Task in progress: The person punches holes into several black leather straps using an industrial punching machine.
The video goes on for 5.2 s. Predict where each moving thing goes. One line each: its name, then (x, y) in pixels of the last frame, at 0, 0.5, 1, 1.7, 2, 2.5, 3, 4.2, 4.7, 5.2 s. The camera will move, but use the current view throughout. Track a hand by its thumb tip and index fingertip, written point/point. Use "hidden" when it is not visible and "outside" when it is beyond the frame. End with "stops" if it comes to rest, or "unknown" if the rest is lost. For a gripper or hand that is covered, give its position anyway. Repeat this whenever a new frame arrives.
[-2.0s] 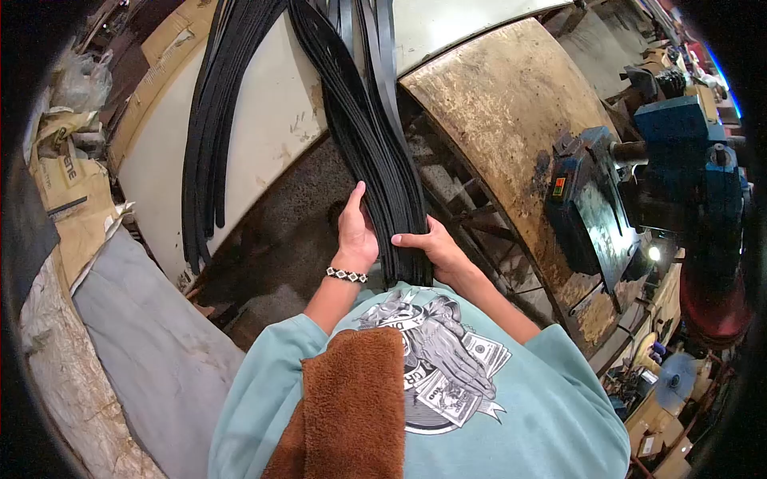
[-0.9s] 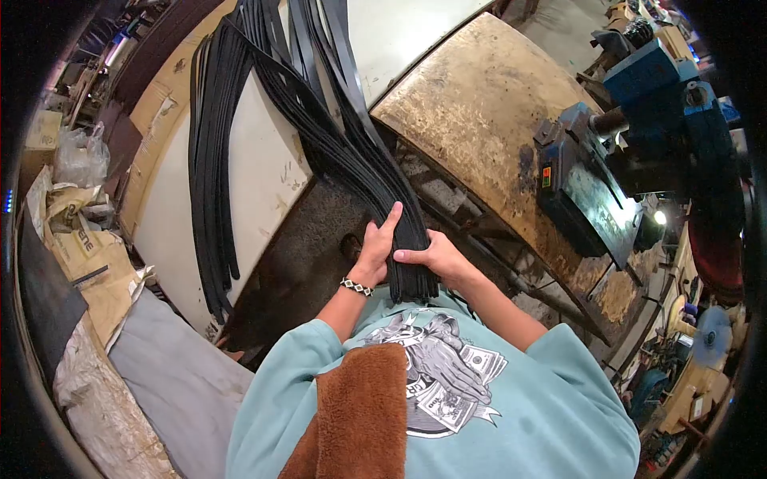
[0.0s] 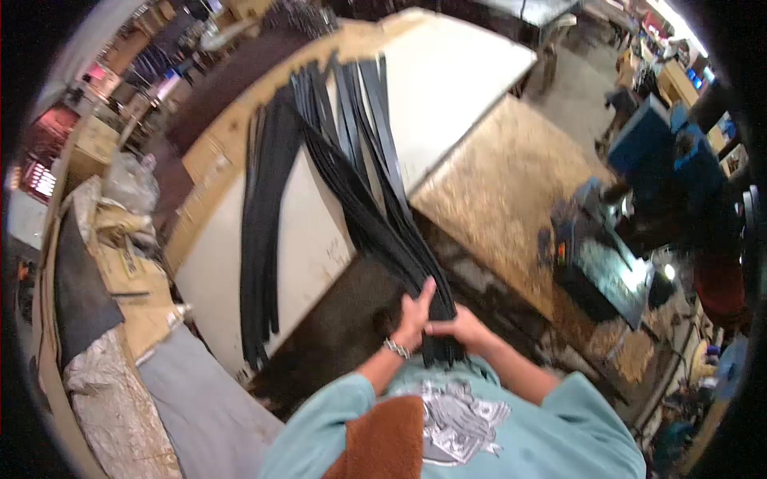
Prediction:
bundle of black leather straps: (374, 216) (375, 213) (380, 212) (374, 230) (387, 250) (512, 380) (563, 462) (617, 456) (616, 436) (614, 478)
left hand: (432, 280)/(430, 288) (434, 284)/(446, 275) (437, 287)/(450, 272) (420, 306)/(436, 305) (393, 344)/(407, 324) (558, 463)/(609, 448) unknown
right hand: (427, 329)/(427, 311) (440, 314)/(425, 320) (453, 304)/(419, 314) (426, 327)/(417, 327) (454, 389)/(459, 370) outside/(615, 465) unknown

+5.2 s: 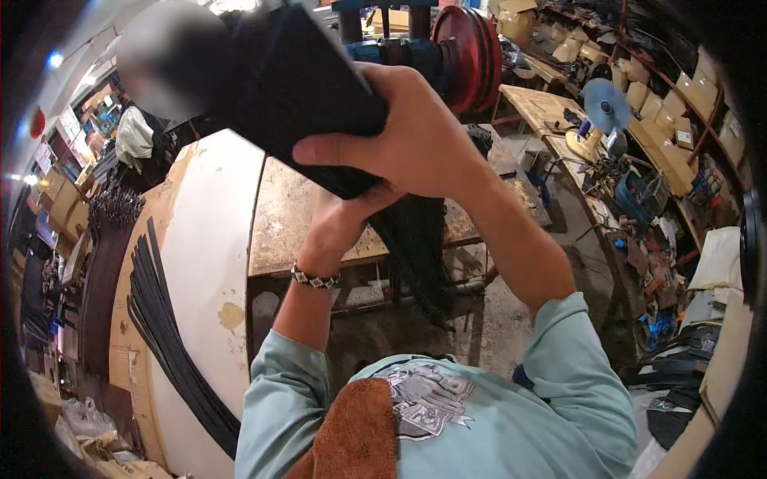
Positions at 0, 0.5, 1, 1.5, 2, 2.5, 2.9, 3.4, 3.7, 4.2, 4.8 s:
bundle of black leather straps: (389, 210) (409, 200) (346, 216) (344, 217) (369, 187) (381, 187) (355, 192) (352, 194) (347, 192) (364, 194) (407, 180)
left hand: (396, 184)/(395, 162) (424, 148)/(414, 124) (367, 117)/(366, 91) (366, 127)/(367, 83) (407, 105)/(404, 79) (425, 148)/(403, 122) (464, 108)/(435, 87) (477, 70)/(412, 84) (454, 91)/(405, 66) (393, 180)/(324, 61) (408, 263)/(389, 226)
right hand: (304, 164)/(325, 115) (392, 99)/(372, 39) (348, 292)/(332, 231) (342, 283)/(338, 213) (338, 229)/(344, 187) (347, 215)/(353, 171) (351, 168)/(363, 132) (354, 143)/(369, 107) (386, 119)/(372, 106) (416, 101)/(390, 93) (498, 96)/(470, 81)

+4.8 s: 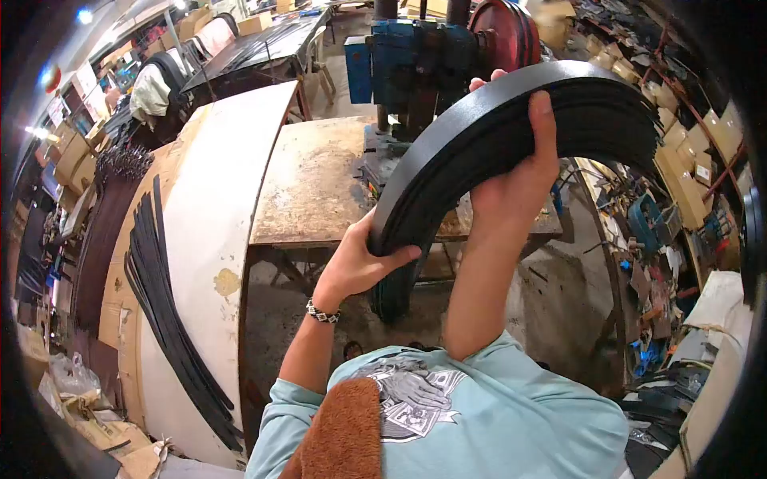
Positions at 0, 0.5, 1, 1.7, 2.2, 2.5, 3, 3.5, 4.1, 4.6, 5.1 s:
bundle of black leather straps: (431, 168) (447, 187) (487, 201) (467, 277) (433, 306) (399, 311) (328, 298) (346, 317) (348, 316) (358, 327) (382, 341)
left hand: (418, 255)/(403, 213) (439, 281)/(433, 258) (441, 309)/(456, 264) (447, 303)/(448, 281) (401, 320)/(407, 302) (367, 331)/(383, 311) (287, 317)/(319, 321) (307, 318)/(343, 308) (315, 314)/(352, 302) (325, 311)/(343, 306) (348, 315)/(363, 317)
right hand: (544, 96)/(514, 75) (575, 109)/(548, 89) (600, 154)/(577, 136) (516, 318)/(475, 307) (476, 349)/(418, 301) (430, 347)/(409, 331) (355, 328)/(357, 325) (349, 343)/(358, 343) (337, 337)/(347, 340) (354, 355)/(361, 348) (375, 373)/(375, 347)

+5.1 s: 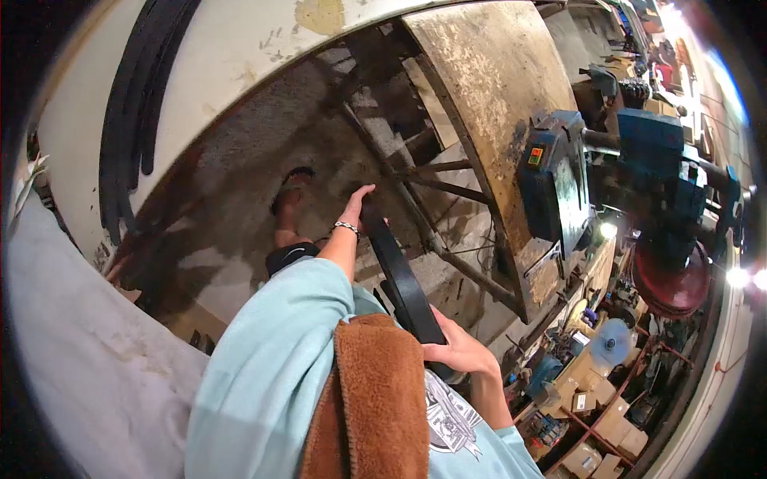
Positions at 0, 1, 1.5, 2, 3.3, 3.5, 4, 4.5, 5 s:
bundle of black leather straps: (398, 273) (636, 412) hidden hidden (519, 52) (508, 54) (538, 64) (496, 35) (495, 34)
right hand: (414, 352)/(413, 300) (515, 405)/(534, 367) unknown

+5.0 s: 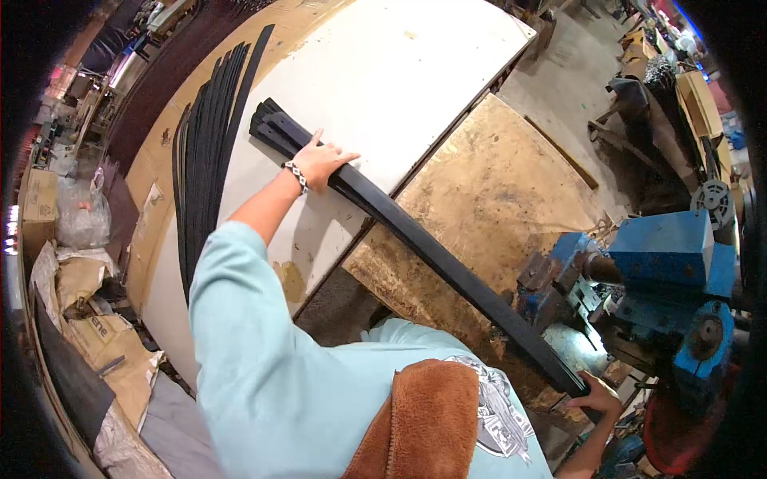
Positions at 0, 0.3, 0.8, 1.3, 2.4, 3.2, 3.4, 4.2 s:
bundle of black leather straps: (419, 243) (416, 242) (421, 238) (434, 243) (415, 232) (435, 252) (452, 271) (514, 322)
left hand: (320, 193)/(354, 155) (317, 179)/(330, 166) (322, 156)/(326, 156) (318, 158)/(329, 155) (290, 150)/(303, 134) (339, 192)/(374, 174) (423, 261)/(466, 248) (507, 325)/(528, 314)
right hand: (566, 408)/(574, 375) (565, 408)/(577, 374) (565, 408)/(583, 370) (562, 382)/(586, 355) (560, 389)/(573, 368) (566, 395)/(576, 367) (565, 393)/(577, 366) (559, 381)/(580, 350)

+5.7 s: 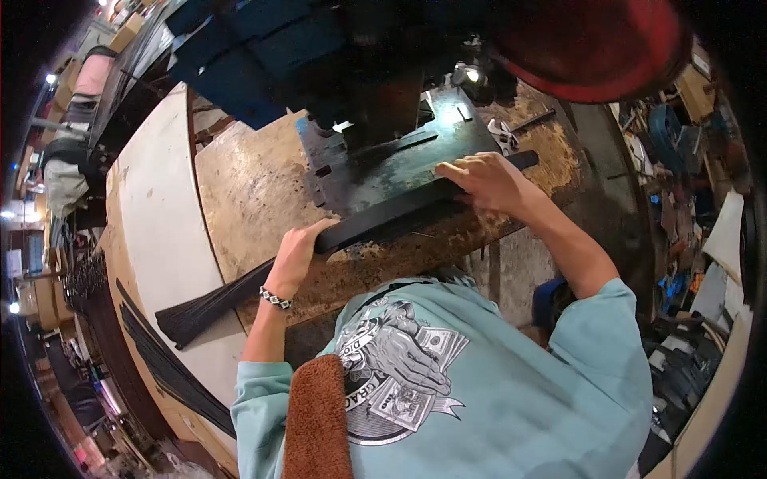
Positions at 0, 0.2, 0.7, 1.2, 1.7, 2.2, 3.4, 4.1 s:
bundle of black leather straps: (354, 228) (346, 230) (284, 268) (254, 282) (270, 268) (249, 270) (286, 235) (276, 249)
left hand: (326, 249)/(336, 222) (330, 238)/(342, 219) (281, 261)/(285, 245) (207, 318)/(203, 295) (204, 316)/(206, 293) (165, 314)/(171, 297) (191, 278)/(198, 267) (196, 297)/(196, 278)
right hand: (466, 188)/(440, 164) (469, 188)/(447, 160) (419, 210)/(413, 183) (430, 205)/(424, 180) (422, 208)/(408, 183) (426, 206)/(420, 177) (427, 191)/(429, 153) (391, 218)/(396, 173)

